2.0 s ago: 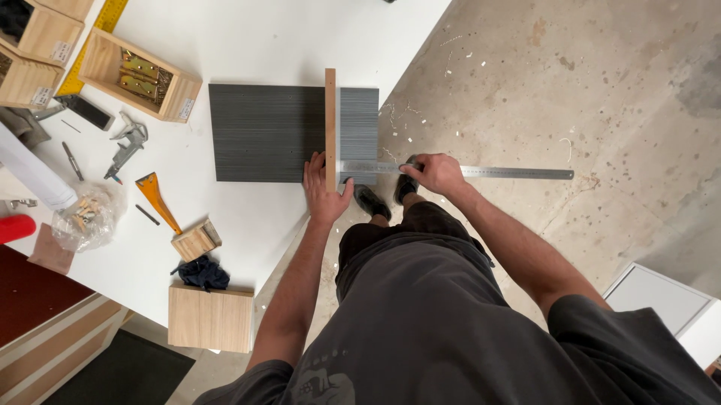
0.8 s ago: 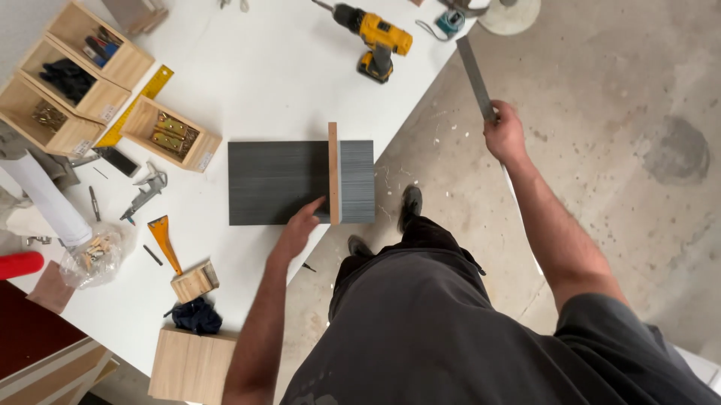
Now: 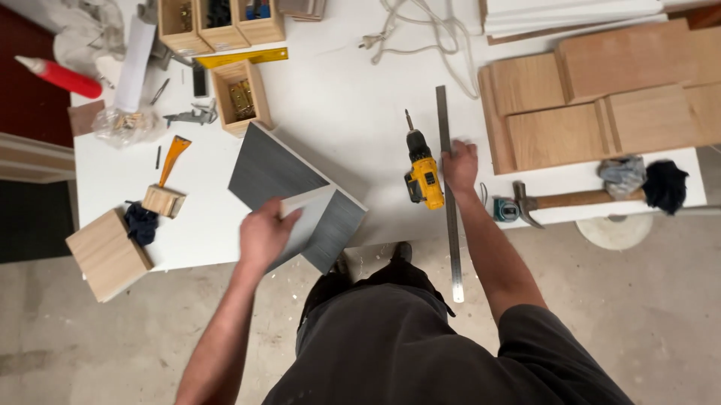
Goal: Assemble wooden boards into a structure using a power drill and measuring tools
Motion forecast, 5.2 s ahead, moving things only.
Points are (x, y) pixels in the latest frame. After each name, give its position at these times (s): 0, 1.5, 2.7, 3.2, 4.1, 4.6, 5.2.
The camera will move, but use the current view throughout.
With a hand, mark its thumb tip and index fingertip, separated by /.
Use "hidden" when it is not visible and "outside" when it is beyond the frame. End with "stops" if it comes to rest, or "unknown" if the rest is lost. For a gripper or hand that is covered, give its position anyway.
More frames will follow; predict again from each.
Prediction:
dark gray T-shaped board assembly: (297, 200) (315, 172) (316, 176) stops
yellow cordless drill: (422, 172) (422, 172) (399, 204) (392, 204) (400, 202) (390, 201) (389, 200)
left hand: (300, 213)/(283, 220) (262, 223)/(254, 214) (225, 198)/(263, 209) (230, 197)/(263, 208) (229, 198)/(261, 211) (218, 192)/(253, 209) (225, 191)/(252, 209)
right hand: (443, 153)/(454, 142) (332, 235)/(338, 210) (384, 217)/(396, 227) (379, 219)/(389, 223) (384, 215)/(400, 231) (374, 215)/(389, 233) (372, 215)/(392, 234)

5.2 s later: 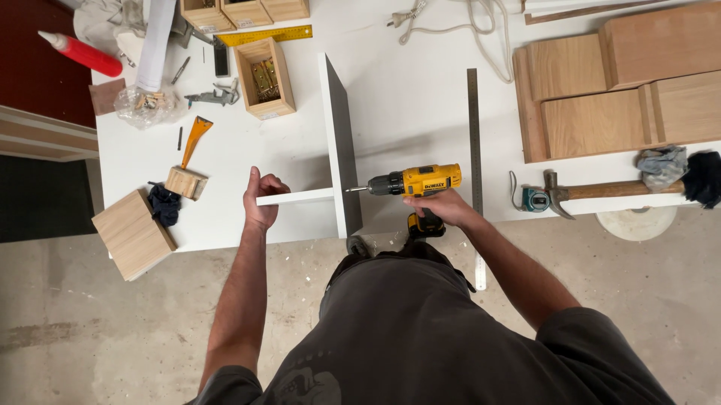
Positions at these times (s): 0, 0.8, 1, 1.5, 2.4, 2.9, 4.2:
dark gray T-shaped board assembly: (339, 158) (337, 153) (337, 153) (337, 153) (346, 152) (355, 149) (362, 149)
long steel ruler: (477, 180) (477, 180) (477, 180) (479, 180) (684, 117) (684, 107) (673, 110)
yellow cordless drill: (421, 182) (451, 161) stops
left hand: (250, 170)/(278, 189) (240, 173)/(245, 183) (293, 184)/(294, 178) (335, 191)/(332, 187) (329, 199)/(329, 186) (347, 198)/(346, 185) (305, 187)/(343, 196)
right hand: (403, 198)/(423, 218) (435, 167)/(440, 163) (436, 164)/(444, 161) (475, 237)/(472, 240) (650, 183)/(664, 181) (676, 148)/(701, 155) (366, 192)/(384, 175)

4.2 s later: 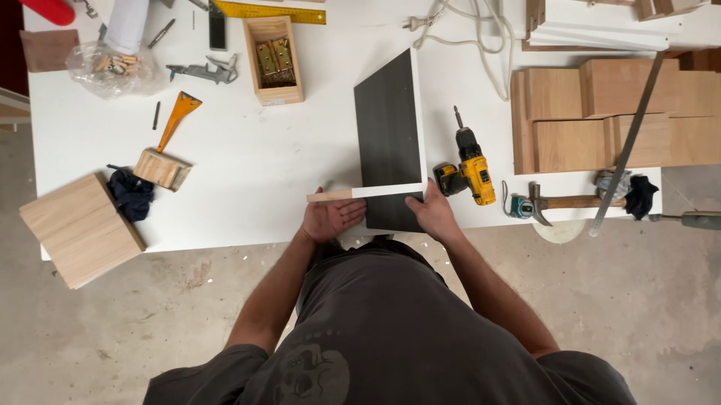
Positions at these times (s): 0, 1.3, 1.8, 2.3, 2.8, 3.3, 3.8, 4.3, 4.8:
dark gray T-shaped board assembly: (389, 152) (381, 146) (379, 146) (380, 145) (376, 146) stops
left hand: (319, 186)/(358, 198) (326, 186)/(356, 191) (286, 190)/(319, 195) (307, 195)/(306, 194) (309, 200)/(307, 194) (319, 197)/(310, 190) (320, 196)/(307, 193) stops
right hand: (403, 197)/(416, 180) (407, 192)/(412, 167) (407, 194)/(410, 163) (406, 194)/(410, 164) (398, 198)/(404, 168) (390, 195)/(401, 160) (386, 193)/(399, 158) (380, 191)/(395, 160) (389, 178)/(392, 171)

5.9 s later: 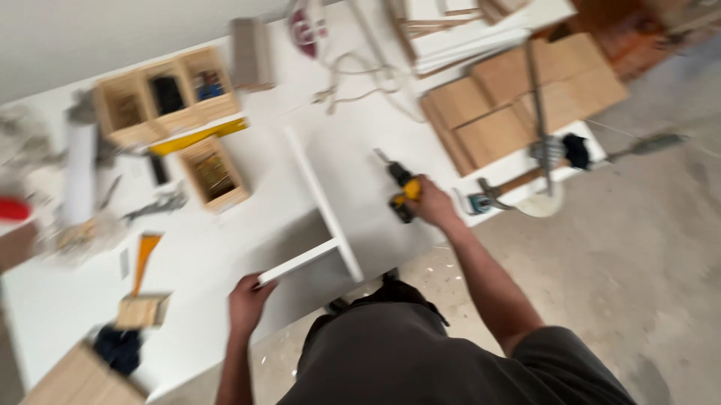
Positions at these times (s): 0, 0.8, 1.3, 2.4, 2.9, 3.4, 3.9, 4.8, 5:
dark gray T-shaped board assembly: (324, 214) (315, 217) (308, 219) (308, 219) hidden hidden hidden hidden hidden
long steel ruler: (540, 118) (540, 118) (540, 118) (541, 124) outside outside outside outside outside
yellow cordless drill: (410, 190) (424, 157) (430, 162) (430, 162) hidden hidden hidden hidden hidden
right hand: (403, 202)/(417, 177) (436, 170)/(444, 147) (489, 211)/(484, 226) (563, 154)/(559, 164) outside outside outside outside outside

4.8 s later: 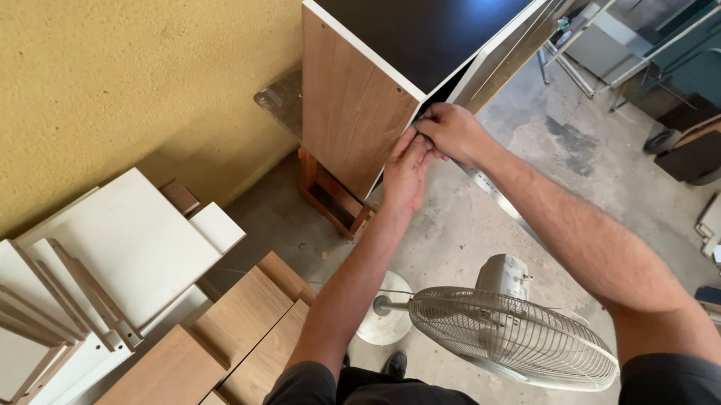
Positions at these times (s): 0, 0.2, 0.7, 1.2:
long steel ruler: (493, 191) (494, 190) (490, 191) (570, 196)
left hand: (422, 138)/(417, 122) (415, 143)/(414, 126) (415, 148)/(417, 130) (414, 193)/(414, 176)
right hand: (422, 125)/(421, 127) (421, 125)/(422, 127) (416, 126)/(427, 130) (531, 189)/(542, 185)

